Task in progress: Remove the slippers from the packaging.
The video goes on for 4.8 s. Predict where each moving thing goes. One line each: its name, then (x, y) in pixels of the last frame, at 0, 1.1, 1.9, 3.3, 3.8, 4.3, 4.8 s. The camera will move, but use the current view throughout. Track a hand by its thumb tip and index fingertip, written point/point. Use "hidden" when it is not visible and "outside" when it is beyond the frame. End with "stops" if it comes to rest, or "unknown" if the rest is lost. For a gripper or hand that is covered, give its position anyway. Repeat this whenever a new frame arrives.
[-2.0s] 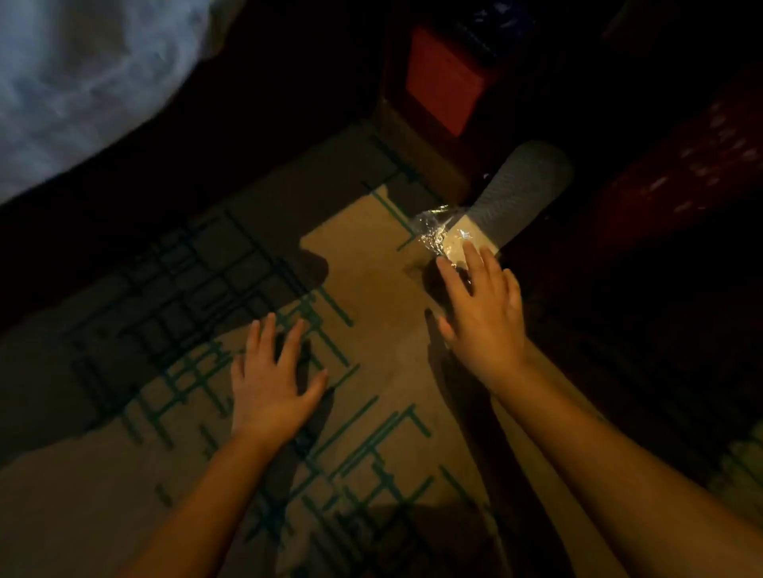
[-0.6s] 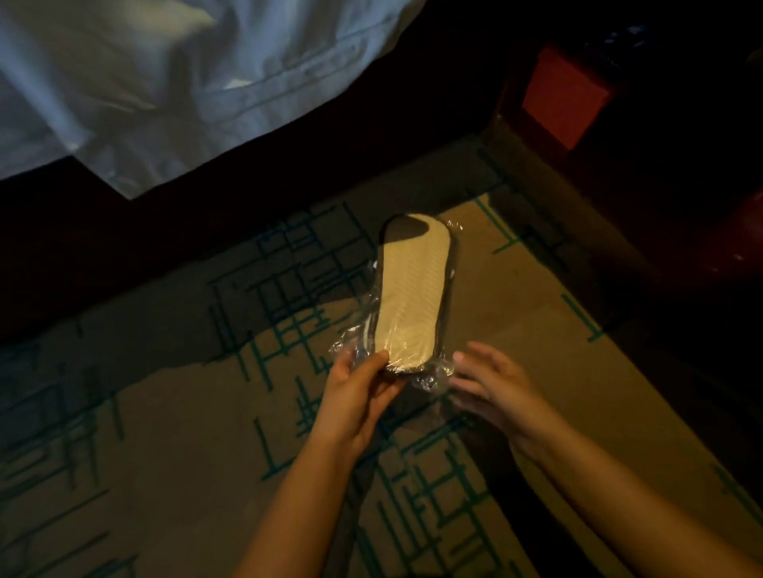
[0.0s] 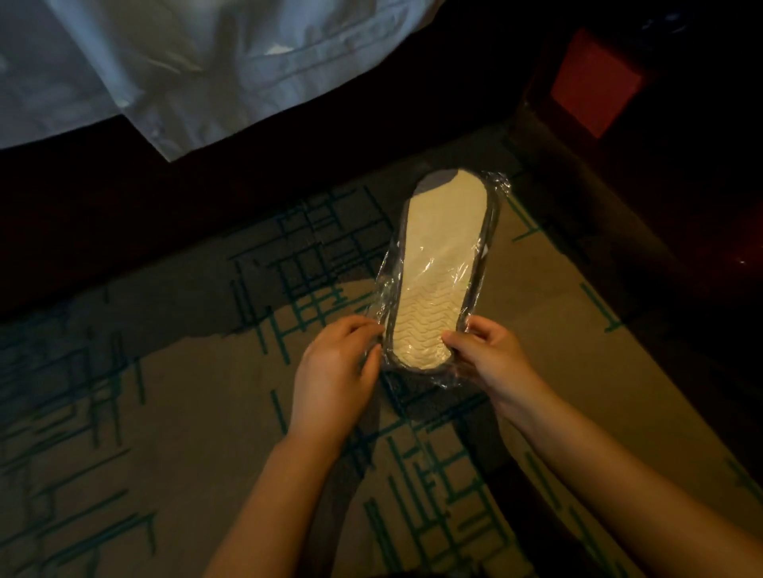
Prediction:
white slipper with grey trim: (439, 269) (475, 252) (387, 298) (304, 320) (323, 315) (394, 342) (388, 354)
white slipper with grey trim: (441, 274) (471, 259) (384, 306) (305, 330) (322, 324) (397, 357) (388, 366)
clear plastic slipper bag: (436, 279) (465, 266) (396, 316) (326, 330) (333, 326) (261, 332) (235, 325)
left hand: (377, 347)/(383, 325) (381, 374)/(388, 360) (399, 354)/(398, 350) (354, 356)/(350, 353) (376, 364)/(371, 359) (317, 360)/(309, 355) (279, 361)/(273, 352)
right hand: (440, 333)/(438, 329) (482, 303)/(477, 299) (457, 311)/(455, 296) (488, 322)/(487, 324) (405, 344)/(408, 329) (481, 350)/(477, 345) (460, 389)/(469, 399)

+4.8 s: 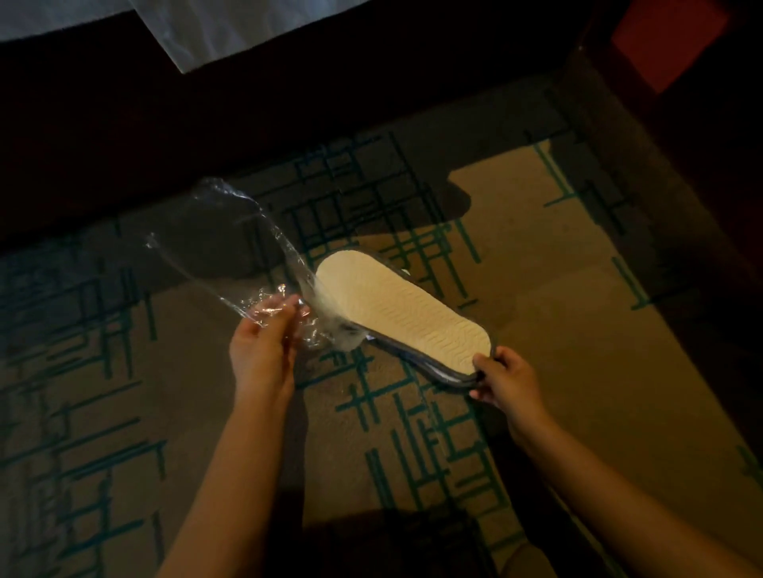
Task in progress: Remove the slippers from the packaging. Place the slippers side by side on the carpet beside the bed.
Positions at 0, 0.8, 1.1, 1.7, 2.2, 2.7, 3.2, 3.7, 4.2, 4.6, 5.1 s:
white slipper with grey trim: (402, 312) (401, 311) (401, 311) (437, 314) (444, 300) (395, 313) (365, 303) (383, 320) (448, 306) (449, 303) (439, 300)
white slipper with grey trim: (401, 324) (400, 324) (400, 324) (440, 336) (465, 306) (509, 252) (426, 286) (317, 353) (340, 343) (340, 341) (351, 329)
clear plastic slipper bag: (248, 265) (217, 295) (191, 274) (187, 285) stops
left hand: (291, 307)/(286, 298) (298, 388)/(277, 357) (249, 369)/(211, 339) (365, 347)/(370, 322) (443, 379)/(434, 343) (363, 353)/(376, 346) (390, 350)/(394, 341) (300, 412)/(307, 398) (317, 401)/(288, 385) (382, 431)/(358, 372) (387, 422)/(367, 364)
right hand: (472, 354)/(481, 364) (476, 350)/(473, 356) (477, 349)/(474, 354) (521, 304)/(528, 314) (437, 347)/(438, 320) (526, 289)/(530, 267) (464, 305)/(460, 282) (399, 362)/(429, 325) (481, 341)/(496, 304) (452, 398)/(443, 349) (455, 391)/(436, 346)

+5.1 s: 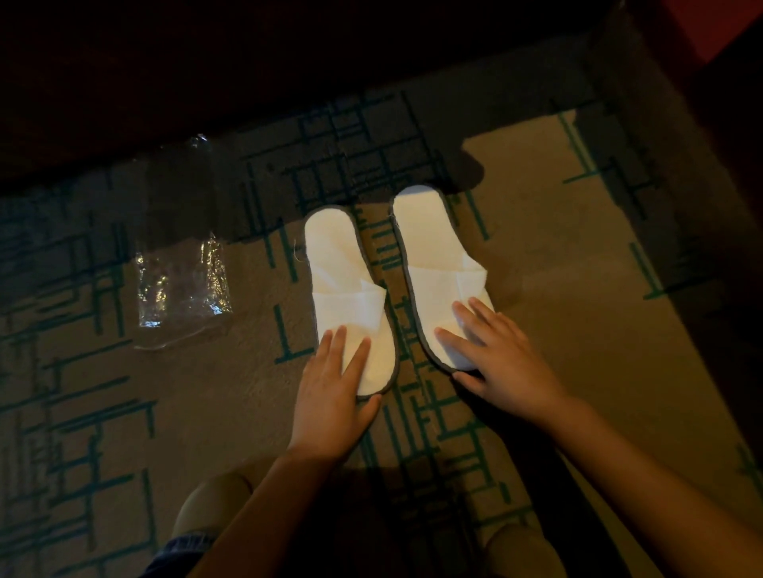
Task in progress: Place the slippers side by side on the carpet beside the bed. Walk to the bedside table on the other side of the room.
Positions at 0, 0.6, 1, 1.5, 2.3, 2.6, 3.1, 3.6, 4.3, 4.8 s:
white slipper with grey trim: (442, 277) (418, 214) (416, 197) (412, 179) (411, 175) (411, 176) (405, 171) stops
white slipper with grey trim: (348, 300) (348, 236) (345, 222) (342, 204) (340, 195) stops
left hand: (379, 396)/(363, 337) (373, 326)/(359, 274) (371, 311)/(356, 271) (371, 284)/(354, 245) (362, 284)/(353, 253) (368, 282)/(354, 251) (350, 319)/(346, 291) (262, 538)/(268, 512) unknown
right hand: (451, 371)/(435, 324) (427, 298)/(410, 259) (432, 289)/(415, 259) (421, 253)/(403, 223) (438, 253)/(427, 240) (435, 258)/(426, 240) (436, 323)/(440, 295) (433, 484)/(438, 451) unknown

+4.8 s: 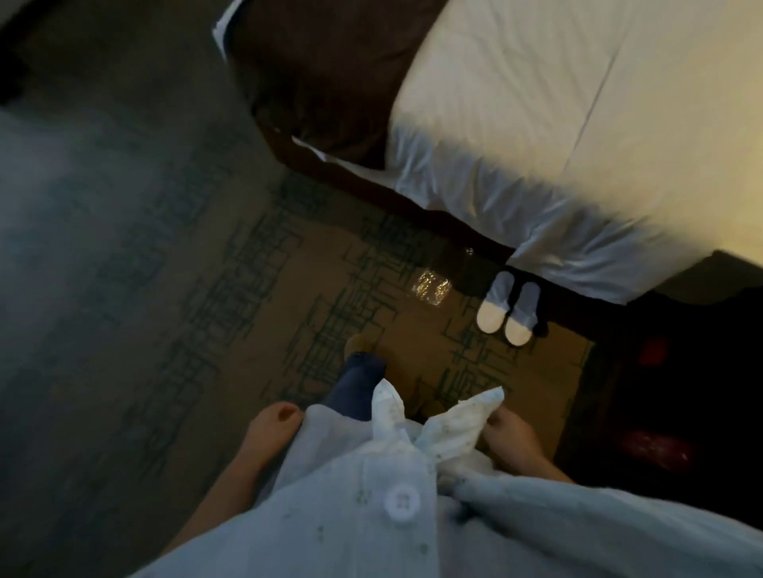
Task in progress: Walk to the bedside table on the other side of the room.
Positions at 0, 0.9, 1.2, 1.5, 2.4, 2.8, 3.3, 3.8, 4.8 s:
left hand: (299, 414)/(301, 423) (44, 382)/(59, 377) (8, 333)/(25, 331) outside outside outside/(12, 13) outside outside outside
right hand: (477, 424)/(475, 429) (260, 365)/(262, 366) (211, 306)/(204, 311) (125, 201)/(126, 207) (73, 106)/(63, 107) outside outside outside outside

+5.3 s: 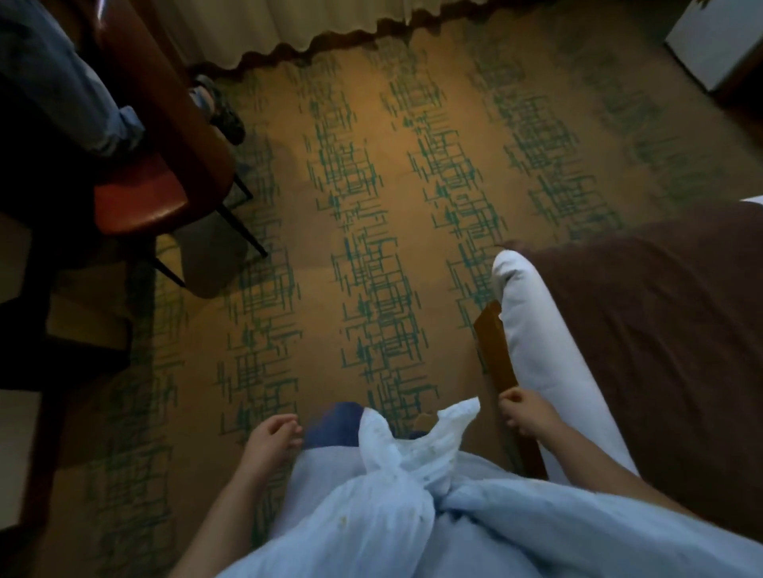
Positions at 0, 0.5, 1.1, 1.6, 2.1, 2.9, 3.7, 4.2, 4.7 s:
left hand: (293, 425)/(300, 421) (299, 240)/(304, 241) (387, 108)/(390, 114) (465, 43)/(466, 43) outside outside outside (759, 91)/(756, 96) (736, 144)/(736, 144)
right hand: (502, 403)/(497, 405) (466, 265)/(462, 265) (501, 183)/(494, 180) (580, 76)/(577, 86) (594, 70)/(589, 68) outside outside outside (753, 179)/outside

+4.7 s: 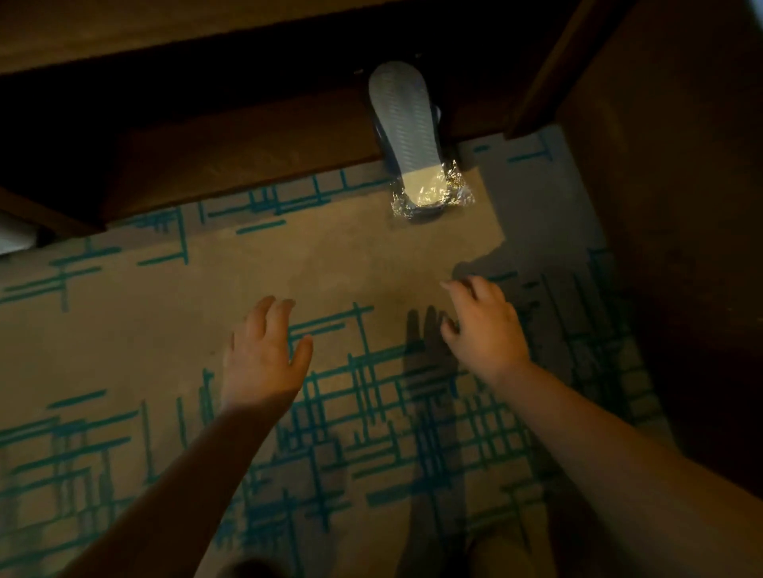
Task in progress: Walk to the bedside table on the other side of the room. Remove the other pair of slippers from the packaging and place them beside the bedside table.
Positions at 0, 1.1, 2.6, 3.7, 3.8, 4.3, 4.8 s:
stacked pair of white slippers: (408, 137) (408, 135) (345, 326) (303, 327) (302, 327) (324, 339) (350, 340)
clear plastic slipper bag: (412, 145) (411, 143) (345, 334) (316, 342) (316, 338) (304, 336) (284, 331)
left hand: (309, 337)/(290, 306) (343, 348)/(316, 303) (356, 381)/(363, 386) (336, 379)/(330, 381) (340, 378)/(331, 379) (332, 371)/(333, 357) (286, 365)/(301, 360)
right hand: (443, 314)/(444, 279) (439, 214)/(417, 176) (368, 414)/(360, 393) (416, 381)/(411, 370) (395, 379)/(393, 364) (393, 366)/(393, 354) (439, 357)/(437, 343)

